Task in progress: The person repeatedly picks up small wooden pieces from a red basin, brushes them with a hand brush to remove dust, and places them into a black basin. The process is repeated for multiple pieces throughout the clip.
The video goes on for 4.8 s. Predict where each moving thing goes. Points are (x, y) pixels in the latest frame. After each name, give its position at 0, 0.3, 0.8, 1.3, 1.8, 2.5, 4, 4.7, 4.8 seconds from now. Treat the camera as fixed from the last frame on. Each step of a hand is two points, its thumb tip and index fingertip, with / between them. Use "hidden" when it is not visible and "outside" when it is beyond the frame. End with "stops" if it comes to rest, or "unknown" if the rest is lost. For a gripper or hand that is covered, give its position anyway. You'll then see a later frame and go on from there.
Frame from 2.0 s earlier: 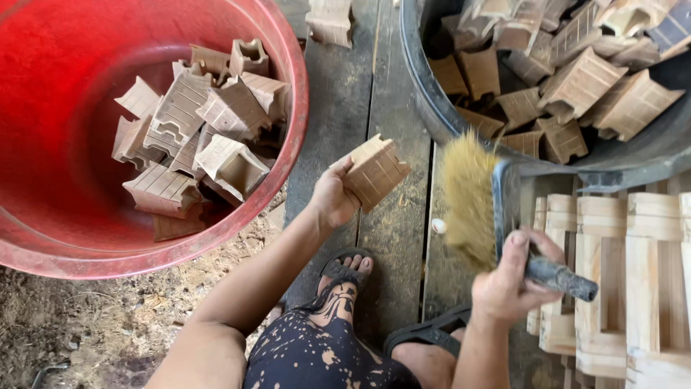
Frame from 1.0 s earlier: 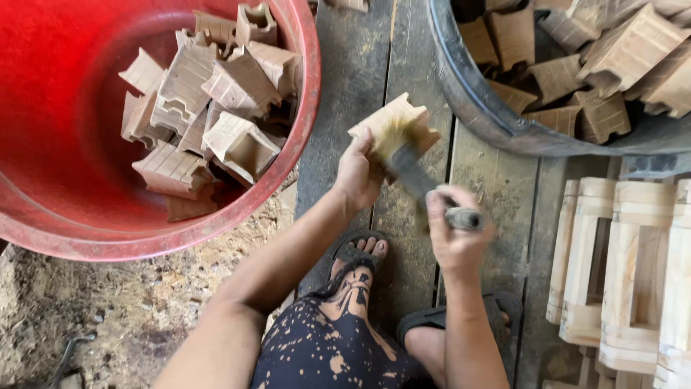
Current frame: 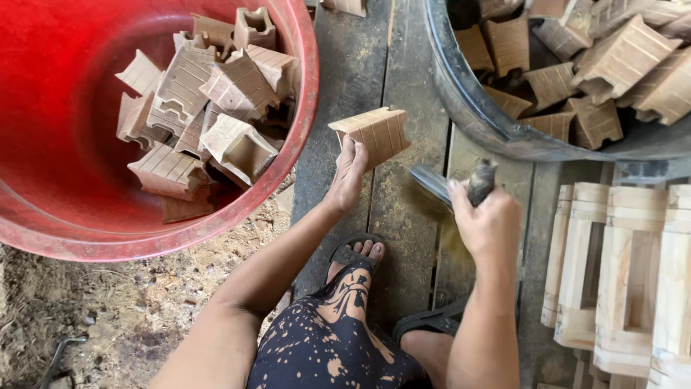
hand brush with yellow bristles: (448, 194) (445, 198) (416, 172) (441, 204) (465, 202) (448, 177) (419, 195) (437, 207) (481, 179)
small hollow wooden pot: (371, 136) (375, 133) (390, 134) (371, 131) (377, 172) (380, 173) (385, 144) (392, 135) (399, 137)
left hand: (366, 139)/(361, 123) (362, 135)/(360, 121) (336, 120)/(378, 116) (316, 111)/(360, 112) (376, 197)/(375, 184) (365, 164)/(373, 167) (345, 124)/(375, 131) (397, 153)/(386, 122) (406, 162)/(394, 123)
right hand: (452, 179)/(460, 189) (445, 188)/(462, 202) (436, 185)/(441, 184) (449, 198)/(454, 201) (477, 206)/(479, 207) (453, 185)/(459, 186) (430, 198)/(438, 205) (459, 204)/(464, 221) (493, 191)/(497, 190)

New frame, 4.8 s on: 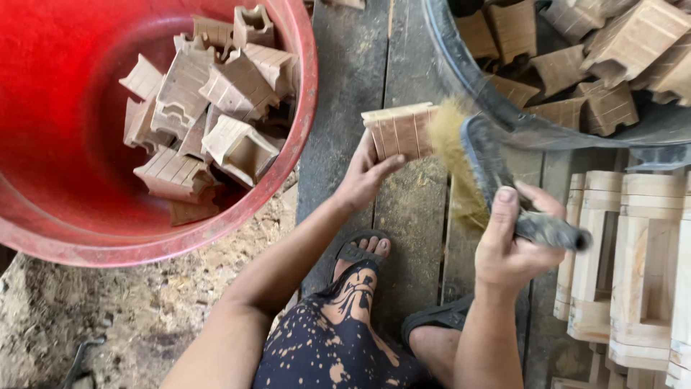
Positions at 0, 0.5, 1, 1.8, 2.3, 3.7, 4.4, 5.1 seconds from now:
hand brush with yellow bristles: (486, 173) (464, 200) (435, 195) (487, 171) (467, 178) (478, 190) (443, 180) (462, 187)
small hollow wooden pot: (401, 132) (391, 133) (395, 129) (386, 157) (382, 152) (378, 139) (386, 157) (387, 151)
left hand: (408, 157)/(395, 117) (367, 135)/(387, 125) (374, 135)/(383, 115) (355, 133)/(388, 139) (354, 132)/(381, 131) (353, 129)/(386, 130) (369, 139)/(394, 134) (361, 128)/(382, 134)
right hand: (498, 186)/(503, 184) (475, 184)/(489, 204) (445, 187)/(456, 209) (491, 194)/(504, 190) (481, 182)/(483, 186) (496, 189)/(493, 190) (498, 184)/(500, 190) (483, 197)/(484, 194)

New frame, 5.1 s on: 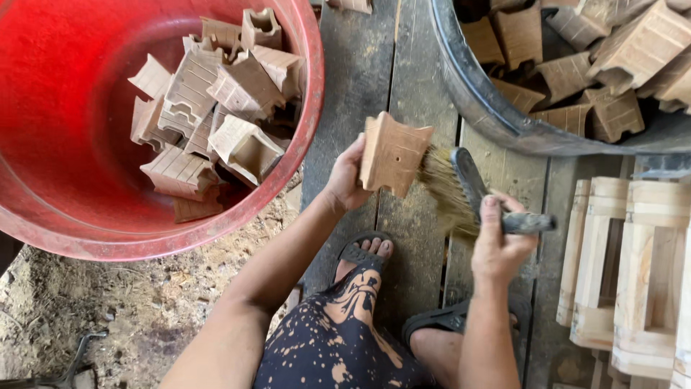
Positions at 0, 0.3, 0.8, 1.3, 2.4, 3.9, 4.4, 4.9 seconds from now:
hand brush with yellow bristles: (466, 192) (462, 194) (453, 187) (479, 192) (533, 183) (484, 199) (508, 190) (463, 203)
small hollow wooden pot: (393, 155) (390, 155) (389, 161) (366, 141) (405, 167) (390, 169) (387, 165) (403, 170)
left hand: (368, 131)/(389, 138) (374, 147)/(383, 138) (370, 144)/(389, 143) (348, 131)/(377, 142) (402, 194)/(392, 137) (378, 164)/(400, 151) (365, 153)/(393, 153) (381, 151)/(392, 133)
right hand: (488, 202)/(488, 199) (484, 207)/(490, 198) (507, 196)/(509, 192) (479, 210)/(487, 206) (578, 185)/(577, 195) (506, 221)/(509, 215) (516, 207)/(520, 202) (476, 216)/(484, 207)

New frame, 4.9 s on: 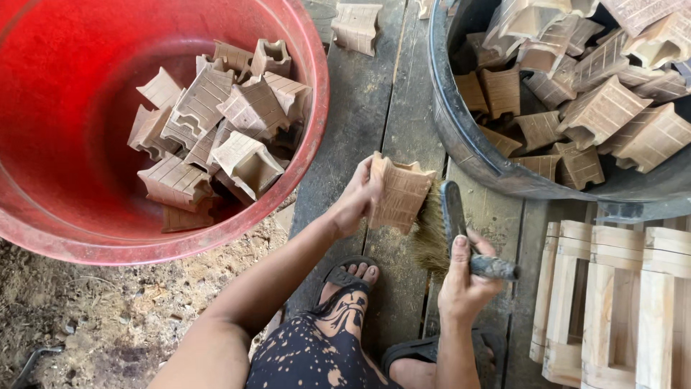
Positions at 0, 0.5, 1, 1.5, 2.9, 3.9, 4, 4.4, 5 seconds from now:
hand brush with yellow bristles: (450, 229) (480, 220) (426, 215) (469, 234) (473, 181) (431, 227) (424, 229) (427, 244) (464, 260)
small hollow wooden pot: (398, 194) (378, 195) (374, 167) (243, 85) (140, 195) stops
small hollow wooden pot: (602, 112) (602, 112) (602, 112) (602, 112) (602, 112) (602, 112) (602, 112) (627, 103) (584, 118)
small hollow wooden pot: (254, 108) (254, 108) (254, 108) hidden (331, 112) (211, 86) (231, 93) stops
left hand: (380, 176)/(388, 161) (358, 173)/(381, 171) (348, 151)/(381, 163) (211, 72)/(244, 69) (308, 134)/(307, 134) (229, 75)/(166, 55) (288, 51)/(229, 23) (594, 112)/(622, 82) (587, 107)/(608, 94)
right hand: (462, 242)/(469, 234) (475, 226)/(483, 227) (437, 231)/(448, 227) (495, 246)/(495, 246) (497, 209)/(497, 199) (455, 232)/(453, 231) (448, 234)/(446, 231) (445, 246)/(442, 244) (464, 251)/(459, 249)

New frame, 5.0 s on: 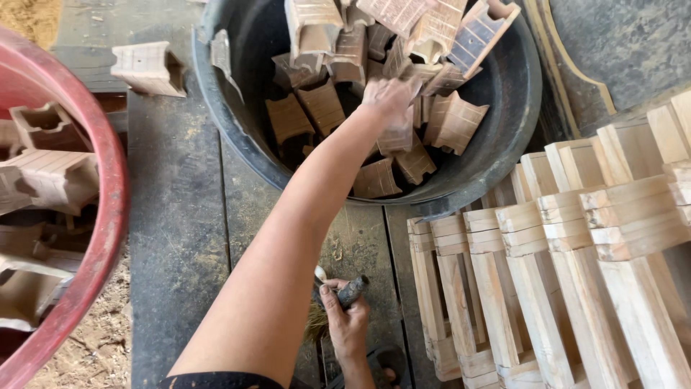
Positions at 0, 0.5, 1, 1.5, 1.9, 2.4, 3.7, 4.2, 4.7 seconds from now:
hand brush with yellow bristles: (329, 299) (307, 293) (247, 271) (256, 267) (219, 285) (269, 283) (250, 279) (312, 277) (280, 266)
small hollow wooden pot: (396, 124) (208, 162) (168, 227) (183, 225) (205, 224) (193, 233) (218, 240) (225, 256) (241, 237)
left hand: (397, 113)/(411, 97) (199, 144)/(188, 142) (156, 220)/(162, 201) (157, 216)/(176, 201) (169, 223)/(194, 210) (154, 224)/(192, 211) (181, 224)/(200, 230) (194, 244)/(180, 260) (230, 237)/(240, 237)
right hand: (325, 291)/(323, 288) (330, 294)/(332, 285) (253, 277)/(259, 266) (262, 282)/(270, 271) (252, 295)/(262, 285) (273, 304)/(278, 293) (282, 287)/(291, 279) (330, 280)/(333, 278) (307, 283)/(314, 278)

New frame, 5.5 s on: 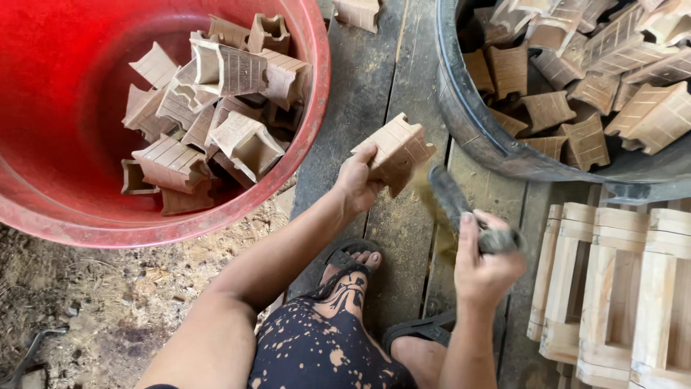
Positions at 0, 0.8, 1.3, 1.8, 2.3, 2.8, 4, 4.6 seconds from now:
hand brush with yellow bristles: (453, 205) (468, 240) (490, 202) (486, 203) (480, 207) (483, 210) (488, 219) (551, 221)
small hollow wooden pot: (394, 152) (429, 195) (403, 165) (397, 167) stops
left hand: (379, 141)/(380, 147) (410, 190)/(414, 165) (391, 152)/(398, 150) (391, 150)/(392, 149) (388, 149)/(391, 153) (388, 149)/(397, 153) (382, 141)/(400, 146) (372, 149)/(401, 143)
right hand: (467, 216)/(471, 214) (478, 211)/(478, 208) (494, 229)/(504, 224) (494, 211)/(495, 214) (495, 222)/(499, 226) (504, 232)/(507, 231) (495, 229)/(498, 232) (573, 254)/(573, 264)

